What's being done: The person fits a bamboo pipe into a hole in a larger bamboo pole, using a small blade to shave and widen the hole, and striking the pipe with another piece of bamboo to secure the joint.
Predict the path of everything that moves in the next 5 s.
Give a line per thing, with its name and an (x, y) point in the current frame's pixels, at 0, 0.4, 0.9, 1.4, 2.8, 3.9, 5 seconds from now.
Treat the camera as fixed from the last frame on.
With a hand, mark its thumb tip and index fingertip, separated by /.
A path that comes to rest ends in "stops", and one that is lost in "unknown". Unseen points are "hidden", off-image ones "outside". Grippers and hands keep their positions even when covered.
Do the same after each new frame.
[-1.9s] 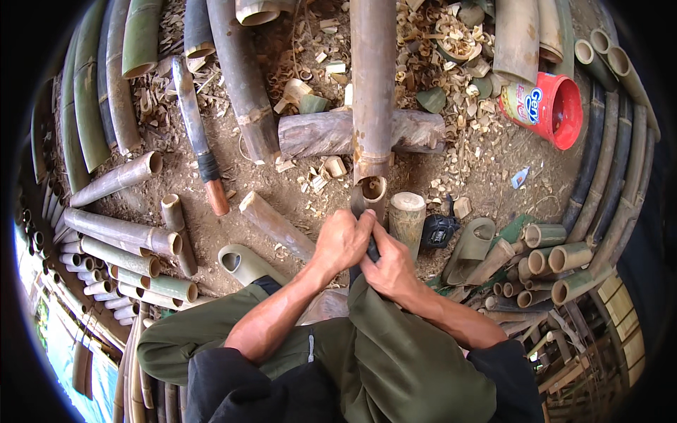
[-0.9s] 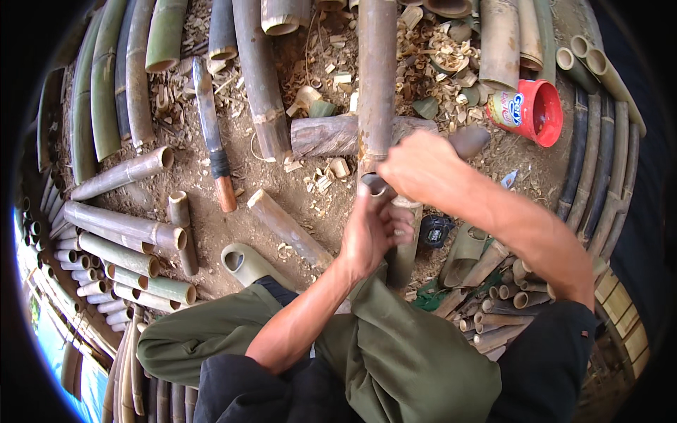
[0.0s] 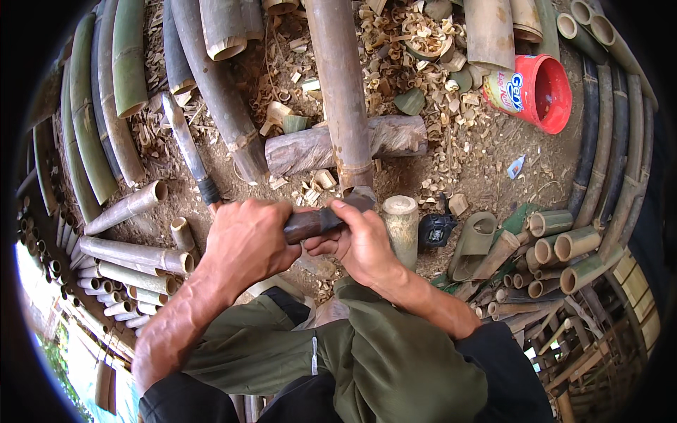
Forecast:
curved knife with dark handle: (312, 223) (324, 241) (336, 258) (470, 166) (484, 216) stops
short bamboo pipe: (282, 243) (282, 243) (282, 243) (290, 238) (391, 248) (383, 270) (381, 294)
thick pale bamboo mallet: (401, 233) (401, 233) (401, 233) (401, 233) (449, 247) (437, 292) (468, 315)
left hand: (291, 240)/(280, 225) (337, 209)/(323, 215) (322, 280)/(316, 259) (278, 244)/(294, 226) (394, 259)/(400, 206) (397, 261)/(416, 231) (391, 265)/(415, 237)
right hand: (341, 200)/(317, 209) (376, 201)/(356, 198) (348, 245)/(342, 243) (459, 165)/(481, 158) (413, 304)/(441, 269) (407, 341)/(440, 302) (403, 350)/(434, 310)

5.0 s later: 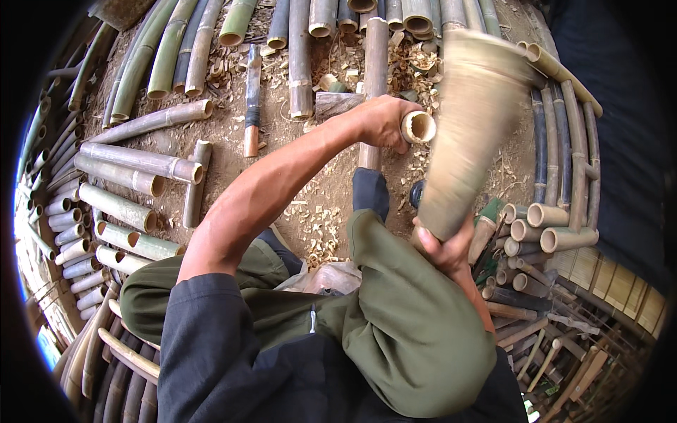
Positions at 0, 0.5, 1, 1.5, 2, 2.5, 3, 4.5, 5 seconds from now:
curved knife with dark handle: (463, 166) (463, 166) (463, 166) (481, 154) (434, 112) (427, 109) (428, 132) (401, 181) (400, 165)
short bamboo pipe: (406, 127) (396, 125) (384, 134) (315, 148) (321, 178) stops
thick pale bamboo mallet: (468, 143) (436, 179) (404, 196) stops
left hand: (404, 148)/(420, 124) (396, 147)/(410, 122) (400, 158)/(405, 133) (331, 148)/(315, 113) (389, 156)/(366, 153) (388, 153)/(368, 147) (387, 153)/(372, 146) (391, 152)/(381, 151) (375, 151)/(370, 147)
right hand: (421, 229)/(441, 187) (416, 231)/(437, 206) (439, 189)/(460, 173) (483, 152)/(488, 145) (434, 116)/(430, 108) (426, 112)/(425, 103) (452, 106)/(442, 116) (391, 208)/(388, 199) (397, 194)/(392, 184)

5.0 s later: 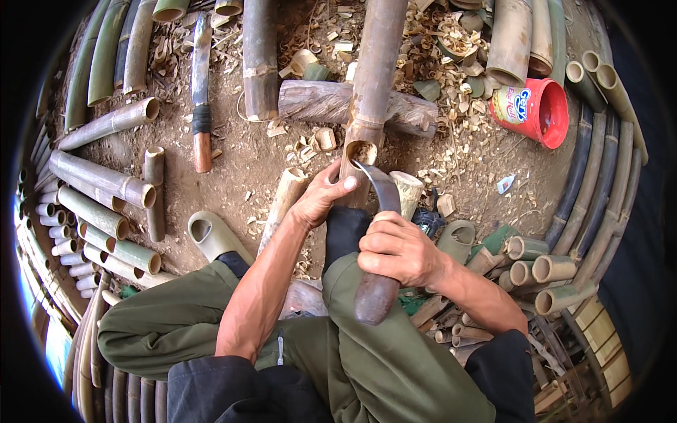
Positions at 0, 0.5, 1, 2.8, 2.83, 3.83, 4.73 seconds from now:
curved knife with dark handle: (386, 222) (371, 220) (397, 193) (406, 190) (406, 190) (402, 161) (318, 189)
left hand: (358, 182)/(359, 158) (363, 175)/(363, 164) (362, 171)/(361, 159) (374, 181)/(396, 208) (374, 182)/(393, 211) (375, 157)/(394, 180) (268, 220)/(282, 193)
right hand: (370, 270)/(365, 259) (360, 268)/(356, 258) (381, 204)/(392, 193) (400, 213)/(403, 197) (399, 215)/(402, 196) (400, 186)/(401, 177) (345, 191)/(329, 186)

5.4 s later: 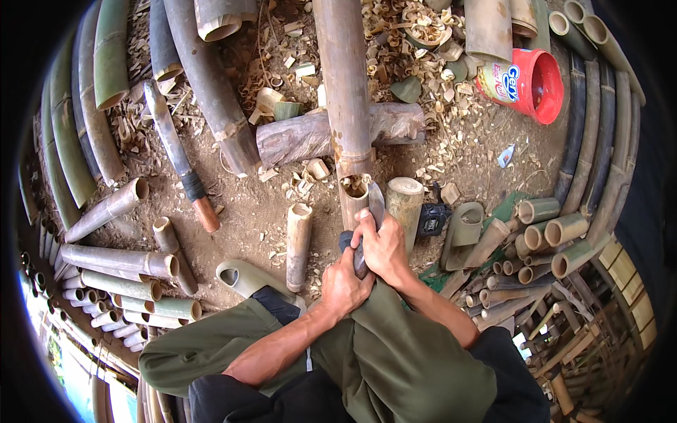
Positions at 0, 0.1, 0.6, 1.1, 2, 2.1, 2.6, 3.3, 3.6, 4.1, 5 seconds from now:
curved knife with dark handle: (367, 233) (366, 233) (332, 200) (345, 253) (461, 168) stops
short bamboo pipe: (298, 246) (298, 246) (298, 246) (298, 246) (304, 315) (322, 335) (390, 246) (394, 271) (391, 264) (386, 238) (390, 264)
thick pale bamboo mallet: (404, 215) (404, 215) (404, 215) (404, 215) (393, 200) (395, 199) (462, 256) (476, 333) (445, 301) (466, 264) (414, 258)
long dark gray bamboo pole: (205, 76) (205, 76) (205, 76) (205, 76) (205, 76) (205, 76) (205, 76) (205, 76) (205, 76) (205, 76) (176, 34)
left hand: (372, 272)/(352, 246) (367, 275)/(348, 244) (290, 194)/(286, 194) (318, 293)/(299, 261) (320, 345)/(307, 254) (372, 373)/(333, 272) (400, 241)/(412, 196) (401, 255)/(424, 211) (398, 246)/(421, 194) (366, 209)/(350, 166) (265, 142)/(229, 143)
right hand: (364, 212)/(361, 221) (363, 219)/(361, 224) (359, 192)/(340, 185) (363, 237)/(351, 222) (384, 248)/(410, 229) (386, 248)/(410, 227) (434, 316)/(448, 272) (416, 344)/(481, 320) (418, 325)/(470, 288) (431, 295)/(476, 259) (414, 242)/(430, 223)

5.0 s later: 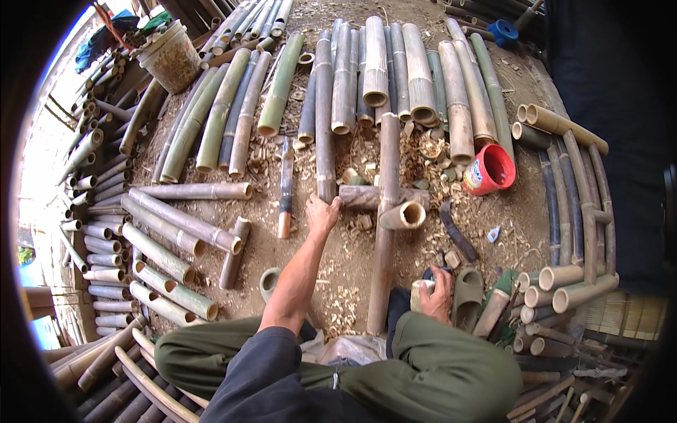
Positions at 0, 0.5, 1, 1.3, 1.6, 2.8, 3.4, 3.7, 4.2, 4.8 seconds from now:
curved knife with dark handle: (456, 233) (456, 233) (456, 233) (456, 233) (456, 233) (452, 236) (503, 269) (501, 270) (470, 252) (422, 255)
short bamboo pipe: (401, 217) (401, 217) (401, 217) (390, 209) (311, 212) (354, 233) (360, 204) (362, 202) (361, 217) (361, 238)
brown bamboo pole with carved hole: (387, 206) (387, 206) (387, 206) (382, 208) (346, 198) (364, 209) (364, 226) (363, 223) (363, 208) (364, 212)
long dark gray bamboo pole: (324, 118) (322, 137) (453, 178) (439, 210) (394, 205) (386, 210) (387, 232) (386, 230) (385, 217) (386, 216)
left hand: (337, 200)/(314, 197) (318, 192)/(326, 191) (392, 278)/(397, 266) (389, 276)/(370, 265) (366, 276)/(348, 266) (380, 286)/(351, 267) (380, 280)/(353, 262) (381, 280)/(352, 263) (380, 283)/(354, 264) (381, 286)/(352, 269)
right hand: (423, 286)/(434, 268) (417, 273)/(427, 257) (463, 206)/(450, 181) (433, 237)/(426, 228) (391, 248)/(394, 240) (451, 245)/(457, 230) (501, 268)/(497, 256) (499, 271)/(494, 258) (464, 256)/(462, 245) (413, 252)/(414, 245)

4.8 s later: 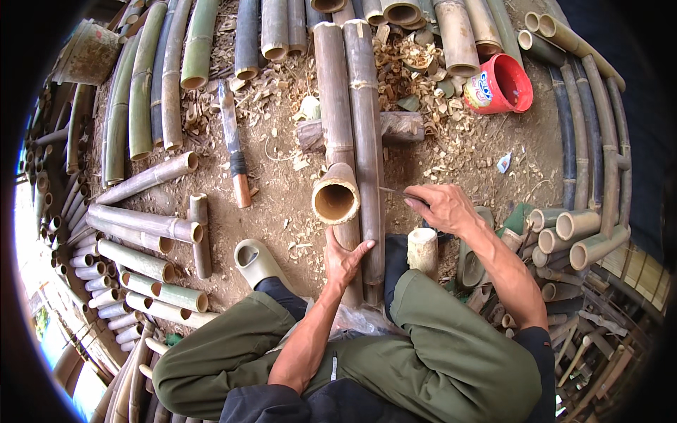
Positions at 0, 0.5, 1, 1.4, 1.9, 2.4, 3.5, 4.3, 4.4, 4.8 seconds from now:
curved knife with dark handle: (421, 200) (412, 199) (472, 181) (445, 147) (456, 153) stops
short bamboo pipe: (337, 192) (336, 200) (339, 199) (323, 186) (323, 186) (263, 170) (359, 188) (353, 188) stops
brown bamboo pole with carved hole: (338, 150) (338, 152) (338, 153) (337, 150) (337, 150) (322, 155) (300, 183) stops
machete with orange wooden handle: (233, 144) (233, 144) (233, 144) (224, 137) (528, 115) (516, 118) (485, 167) (440, 169) stops
left hand: (374, 242)/(336, 222) (373, 243)/(335, 223) (362, 239)/(333, 222) (238, 180)/(230, 181) (231, 273)/(245, 216) (348, 214)/(320, 201) (313, 302)/(333, 227) (314, 307)/(333, 231) stops
right hand: (410, 202)/(410, 191) (404, 202)/(405, 192) (466, 186)/(466, 176) (437, 153)/(445, 119) (558, 128)/(517, 99) (538, 111)/(520, 108) (486, 199)/(482, 179) (457, 179)/(449, 166) stops

